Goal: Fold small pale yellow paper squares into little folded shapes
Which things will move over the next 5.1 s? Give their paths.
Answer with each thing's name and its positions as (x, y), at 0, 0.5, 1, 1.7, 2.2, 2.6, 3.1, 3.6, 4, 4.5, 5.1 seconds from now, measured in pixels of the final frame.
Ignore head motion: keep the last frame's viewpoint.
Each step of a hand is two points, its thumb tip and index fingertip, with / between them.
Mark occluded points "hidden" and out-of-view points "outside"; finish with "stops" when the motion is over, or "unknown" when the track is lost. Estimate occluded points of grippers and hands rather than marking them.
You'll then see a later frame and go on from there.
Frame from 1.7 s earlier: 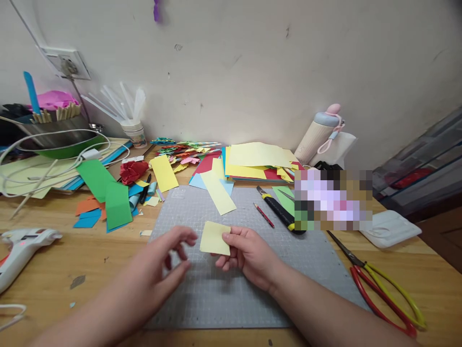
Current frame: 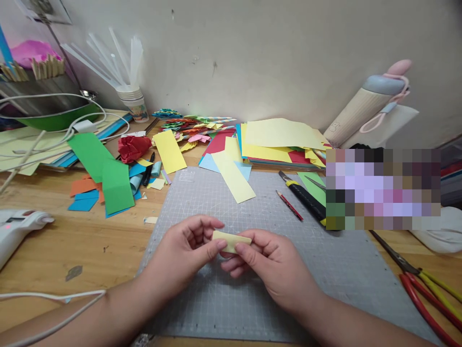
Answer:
small pale yellow paper square: (231, 241) (231, 242) (232, 244) (236, 246) (234, 243) (232, 242) (232, 244) (233, 257) (231, 256) (236, 249) (237, 250)
left hand: (225, 241)/(220, 232) (226, 244)/(217, 251) (227, 256)/(210, 264) (212, 228)/(204, 249) (228, 246)/(219, 252) (226, 241)/(216, 249) (227, 240)/(215, 247) (230, 250)/(223, 259) (229, 249)/(223, 258) (233, 247)/(225, 259) (234, 248)/(230, 262)
right hand: (231, 243)/(226, 249) (234, 239)/(230, 238) (237, 238)/(231, 235) (241, 230)/(235, 240) (237, 237)/(231, 249) (229, 248)/(224, 253) (230, 248)/(225, 255) (223, 258)/(227, 272) (224, 257)/(228, 271) (228, 254)/(232, 263) (230, 252)/(233, 264)

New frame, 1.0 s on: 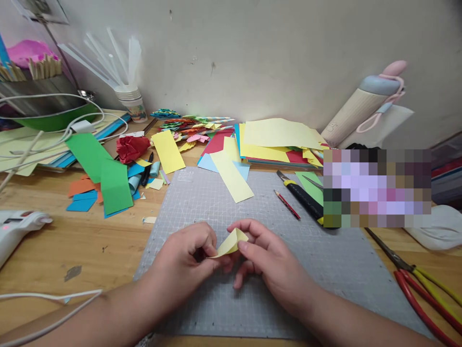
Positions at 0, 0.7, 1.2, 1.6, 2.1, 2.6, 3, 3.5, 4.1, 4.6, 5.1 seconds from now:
small pale yellow paper square: (230, 243) (234, 245) (231, 242) (229, 241) (230, 243) (231, 256) (229, 255) (233, 248) (235, 249) (234, 251) (235, 256)
left hand: (226, 255)/(208, 264) (210, 227)/(202, 249) (226, 245)/(217, 251) (224, 240)/(214, 248) (225, 240)/(214, 246) (228, 249)/(222, 258) (227, 248)/(221, 257) (230, 246)/(223, 258) (231, 247)/(228, 261) (229, 247)/(222, 261) (229, 250)/(223, 264)
right hand: (234, 237)/(229, 234) (238, 229)/(233, 239) (235, 236)/(229, 249) (227, 247)/(222, 252) (227, 247)/(223, 255) (221, 257)/(225, 271) (222, 256)/(226, 270) (226, 253)/(230, 262) (228, 251)/(231, 263) (233, 245)/(244, 256) (241, 239)/(247, 244)

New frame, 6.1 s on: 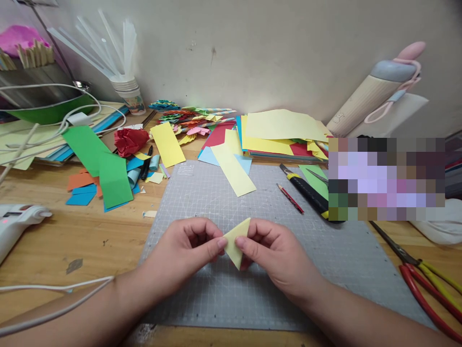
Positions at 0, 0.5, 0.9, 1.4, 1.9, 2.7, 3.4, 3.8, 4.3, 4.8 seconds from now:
small pale yellow paper square: (237, 242) (239, 239) (238, 242) (233, 270) (230, 267) (231, 267) (227, 248) (234, 247) (230, 245) (229, 252)
left hand: (229, 240)/(222, 251) (230, 247)/(229, 247) (230, 240)/(223, 250) (236, 255)/(229, 257) (233, 249)/(225, 255) (229, 240)/(220, 249) (233, 246)/(223, 251) (237, 255)/(227, 262) (230, 239)/(225, 243) (227, 241)/(225, 247)
right hand: (232, 240)/(241, 252) (236, 231)/(240, 245) (234, 236)/(242, 252) (227, 262)/(245, 269) (228, 260)/(241, 271) (230, 253)/(242, 266) (233, 250)/(240, 251) (236, 246)/(242, 254) (233, 248)/(244, 261) (234, 258)/(248, 271)

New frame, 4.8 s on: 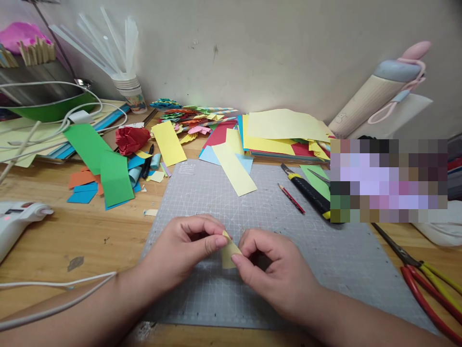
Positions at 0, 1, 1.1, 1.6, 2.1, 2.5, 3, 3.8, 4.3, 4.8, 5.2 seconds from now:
small pale yellow paper square: (230, 252) (236, 263) (240, 266) (230, 237) (231, 252) (232, 261) (232, 261) (227, 277) (233, 256) (231, 274) (247, 234)
left hand: (228, 240)/(226, 246) (218, 231)/(223, 226) (223, 248)/(234, 236) (234, 246)/(226, 249) (230, 240)/(226, 252) (229, 240)/(224, 247) (213, 217)/(212, 229) (217, 226)/(215, 255) (233, 256)/(224, 261) (222, 265)/(220, 273) (214, 233)/(212, 238)
right hand: (234, 257)/(249, 271) (236, 253)/(251, 260) (238, 248)/(250, 257) (236, 252)/(241, 264) (234, 254)/(246, 275) (235, 259)/(250, 279) (234, 254)/(249, 274) (226, 266)/(238, 285) (233, 252)/(237, 262) (230, 259)/(243, 281) (258, 223)/(257, 245)

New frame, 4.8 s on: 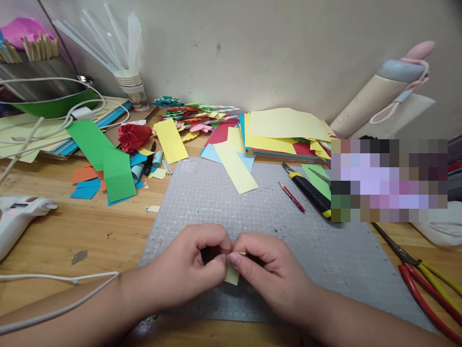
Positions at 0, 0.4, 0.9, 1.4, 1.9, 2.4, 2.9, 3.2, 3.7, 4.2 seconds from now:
small pale yellow paper square: (232, 269) (248, 230) (234, 252) (227, 228) (232, 243) (234, 244) (232, 246) (231, 246) (240, 255) (239, 252)
left hand: (223, 259)/(221, 268) (216, 229)/(213, 234) (230, 251)/(229, 258) (223, 221)/(215, 231) (235, 244)/(229, 249) (236, 239)/(230, 245) (233, 240)/(226, 251) (234, 238)/(226, 249) (237, 247)/(227, 259) (237, 248)/(224, 262)
right hand: (231, 254)/(243, 276) (259, 220)/(258, 240) (241, 252)/(240, 262) (255, 221)/(256, 230) (235, 236)/(237, 250) (236, 243)/(241, 260) (236, 245)/(243, 261) (235, 248)/(242, 262) (231, 245)/(242, 256) (240, 236)/(249, 252)

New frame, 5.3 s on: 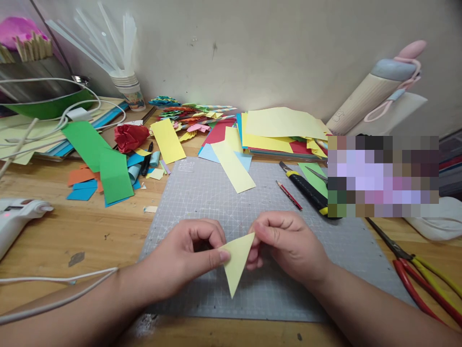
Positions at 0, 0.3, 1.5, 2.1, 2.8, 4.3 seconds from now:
small pale yellow paper square: (236, 260) (232, 240) (236, 242) (237, 236) (231, 242) (234, 237)
left hand: (233, 253)/(217, 262) (227, 239)/(217, 252) (223, 230)/(221, 242) (231, 242)/(224, 246) (232, 241)/(221, 238) (228, 238)/(228, 246)
right hand: (253, 221)/(257, 245) (241, 226)/(237, 250) (234, 230)/(239, 254) (235, 233)/(240, 251) (231, 240)/(235, 250) (230, 241)/(233, 246)

